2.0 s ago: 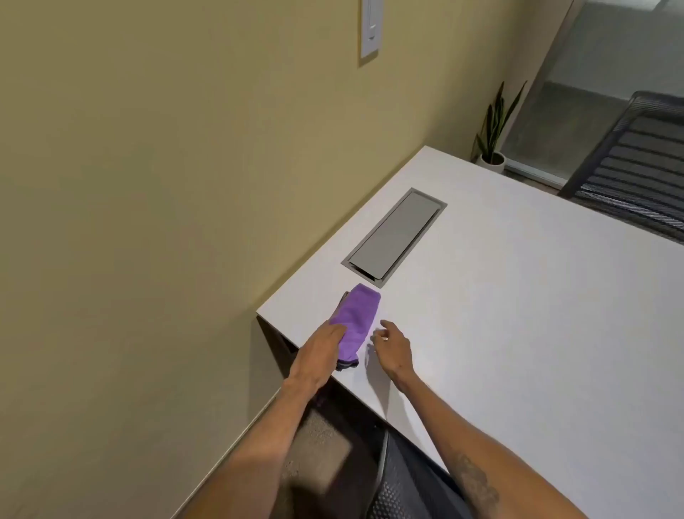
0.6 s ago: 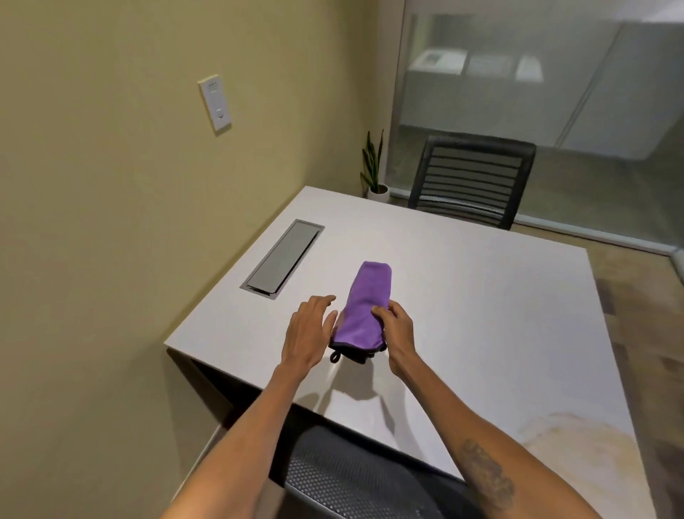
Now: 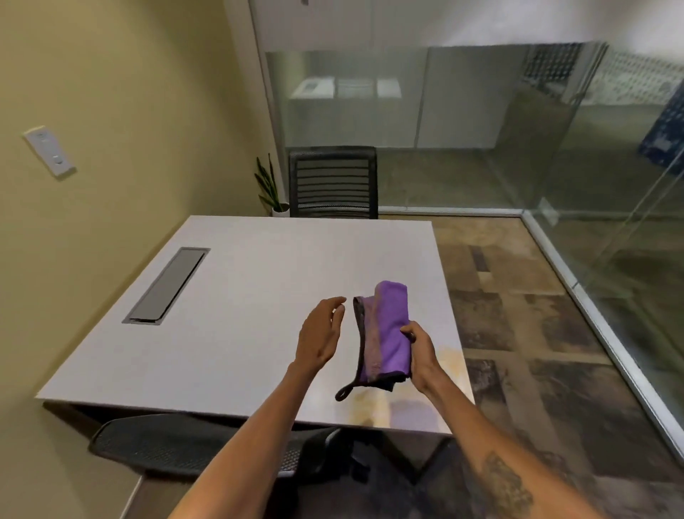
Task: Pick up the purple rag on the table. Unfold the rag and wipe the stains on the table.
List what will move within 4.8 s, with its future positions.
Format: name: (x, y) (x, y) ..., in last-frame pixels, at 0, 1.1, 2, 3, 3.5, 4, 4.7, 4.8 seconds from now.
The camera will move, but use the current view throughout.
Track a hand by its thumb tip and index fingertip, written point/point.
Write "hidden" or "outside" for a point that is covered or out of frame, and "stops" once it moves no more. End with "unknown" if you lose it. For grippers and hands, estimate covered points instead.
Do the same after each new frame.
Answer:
purple rag with black trim: (383, 334) (489, 398) (456, 394) (477, 402) (448, 380) stops
left hand: (340, 306)/(344, 300) (470, 371)/(460, 353) (449, 384)/(464, 374) (457, 377)/(451, 359) (429, 346)/(420, 332) (396, 350)/(398, 350) (360, 366)/(361, 348) (358, 366)/(359, 347)
right hand: (399, 330)/(396, 335) (495, 398)/(502, 383) (484, 405)/(490, 377) (512, 378)/(511, 374) (475, 351)/(471, 352) (454, 354)/(455, 364) (417, 365)/(456, 351) (418, 363)/(456, 351)

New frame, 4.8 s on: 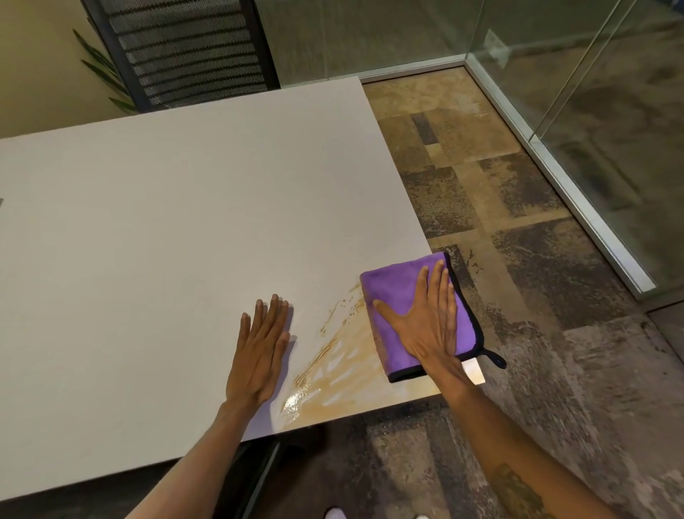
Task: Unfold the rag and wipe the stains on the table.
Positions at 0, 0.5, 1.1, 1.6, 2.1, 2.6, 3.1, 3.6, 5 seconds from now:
purple rag with black trim: (419, 316) (419, 311) (422, 291) (426, 301) (434, 338) (405, 259) (388, 349) (414, 277) (396, 337)
left hand: (284, 334)/(281, 303) (282, 333)/(278, 303) (280, 335)/(275, 304) (276, 331)/(270, 302) (277, 332)/(270, 303) (276, 330)/(268, 302) (273, 332)/(266, 304) (261, 341)/(255, 313) (239, 358)/(235, 331)
right hand: (376, 303)/(428, 267) (385, 301)/(416, 262) (395, 279)/(404, 245) (401, 289)/(410, 256) (400, 321)/(427, 280) (377, 243)/(392, 219) (360, 352)/(363, 305) (382, 271)/(401, 238) (364, 328)/(377, 291)

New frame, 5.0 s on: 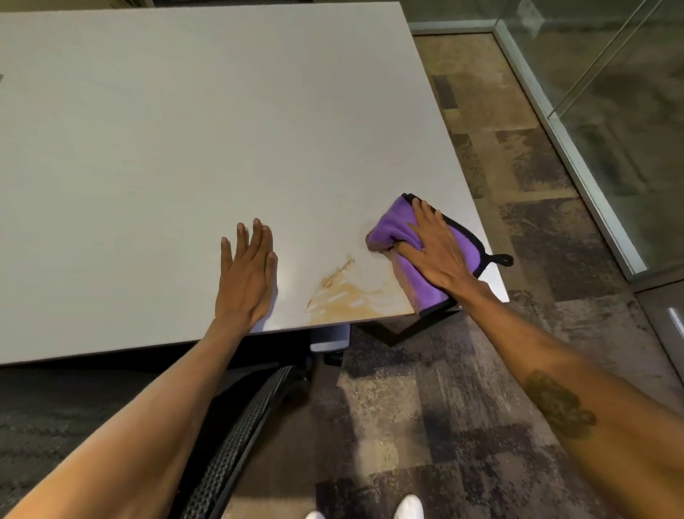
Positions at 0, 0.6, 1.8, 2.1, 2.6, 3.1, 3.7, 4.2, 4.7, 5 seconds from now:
purple rag with black trim: (426, 254) (362, 305) (345, 306) (342, 314) (339, 312) (347, 318) (480, 301) (387, 310) (348, 317) (366, 311)
right hand: (396, 240)/(411, 208) (332, 310)/(327, 266) (318, 310)/(293, 281) (310, 339)/(284, 300) (293, 344)/(282, 287) (309, 339)/(287, 308) (443, 326)/(420, 308) (360, 330)/(331, 324) (311, 331)/(288, 312) (334, 333)/(308, 310)

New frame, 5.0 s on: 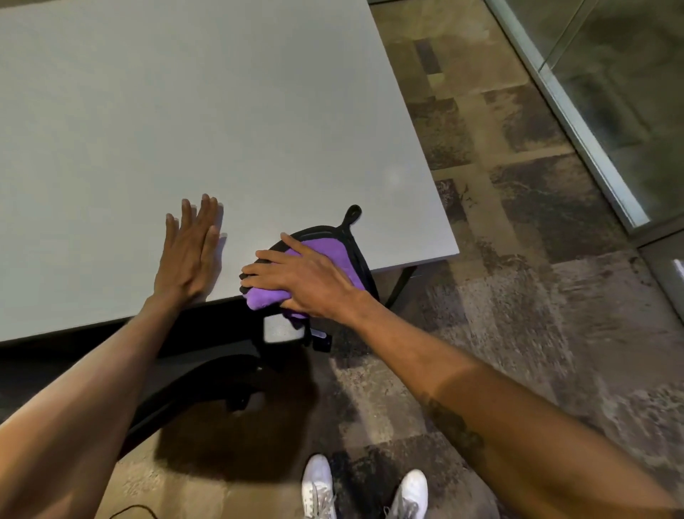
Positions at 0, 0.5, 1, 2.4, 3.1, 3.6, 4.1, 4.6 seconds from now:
purple rag with black trim: (311, 274) (387, 261) (455, 263) (437, 251) (408, 171) (381, 141) (338, 210) (390, 253)
left hand: (214, 235)/(210, 206) (212, 233)/(209, 204) (228, 232)/(225, 202) (254, 225)/(244, 193) (256, 223)/(247, 191) (250, 225)/(242, 192) (248, 226)/(239, 194) (226, 237)/(215, 206)
right hand: (279, 299)/(247, 276) (352, 286)/(328, 256) (435, 267)/(404, 242) (454, 213)/(442, 222) (433, 134)/(420, 138) (386, 100)/(386, 89) (332, 167)/(320, 159) (395, 202)/(378, 199)

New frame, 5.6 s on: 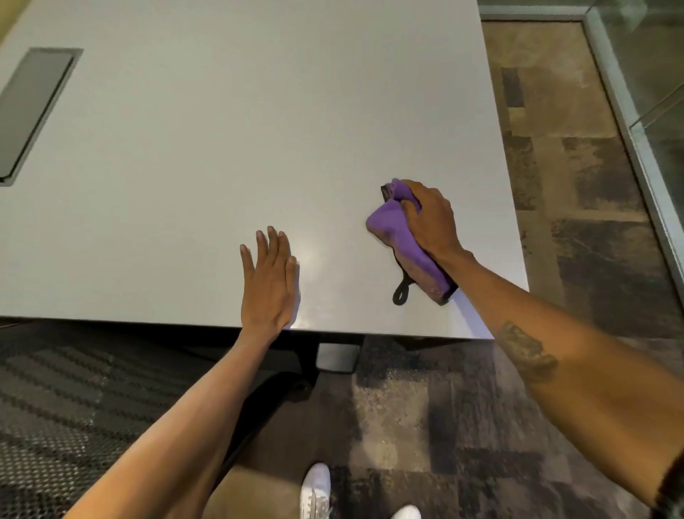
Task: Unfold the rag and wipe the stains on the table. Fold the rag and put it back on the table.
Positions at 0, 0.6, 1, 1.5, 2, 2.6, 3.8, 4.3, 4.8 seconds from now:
purple rag with black trim: (411, 241) (355, 302) (334, 340) (338, 379) (333, 352) (324, 292) (353, 191) (421, 30) outside
left hand: (289, 259)/(277, 235) (278, 256)/(269, 229) (274, 259)/(266, 230) (287, 272)/(281, 248) (298, 247)/(322, 252) (302, 230)/(327, 221) (293, 71)/(321, 49) outside outside
right hand: (408, 202)/(399, 204) (340, 265)/(325, 252) (317, 301)/(301, 290) (322, 342)/(304, 333) (341, 298)/(347, 273) (360, 252)/(376, 224) (451, 238)/(459, 215) outside unknown

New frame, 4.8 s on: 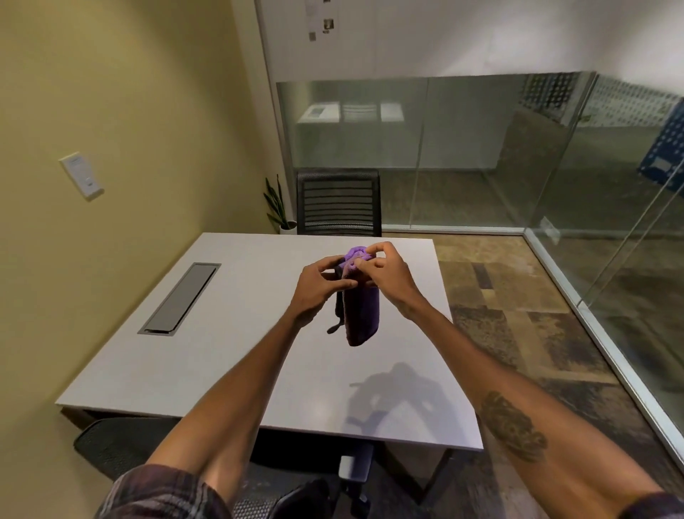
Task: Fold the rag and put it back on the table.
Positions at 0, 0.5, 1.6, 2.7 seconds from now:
purple rag with black trim: (359, 296) (299, 299) (143, 344) (140, 367)
left hand: (355, 286)/(345, 260) (282, 275)/(274, 250) (133, 367)/(122, 359) (129, 382)/(132, 364)
right hand: (358, 261)/(366, 255) (295, 310)/(306, 289) (141, 338)/(154, 338) (144, 365)/(150, 368)

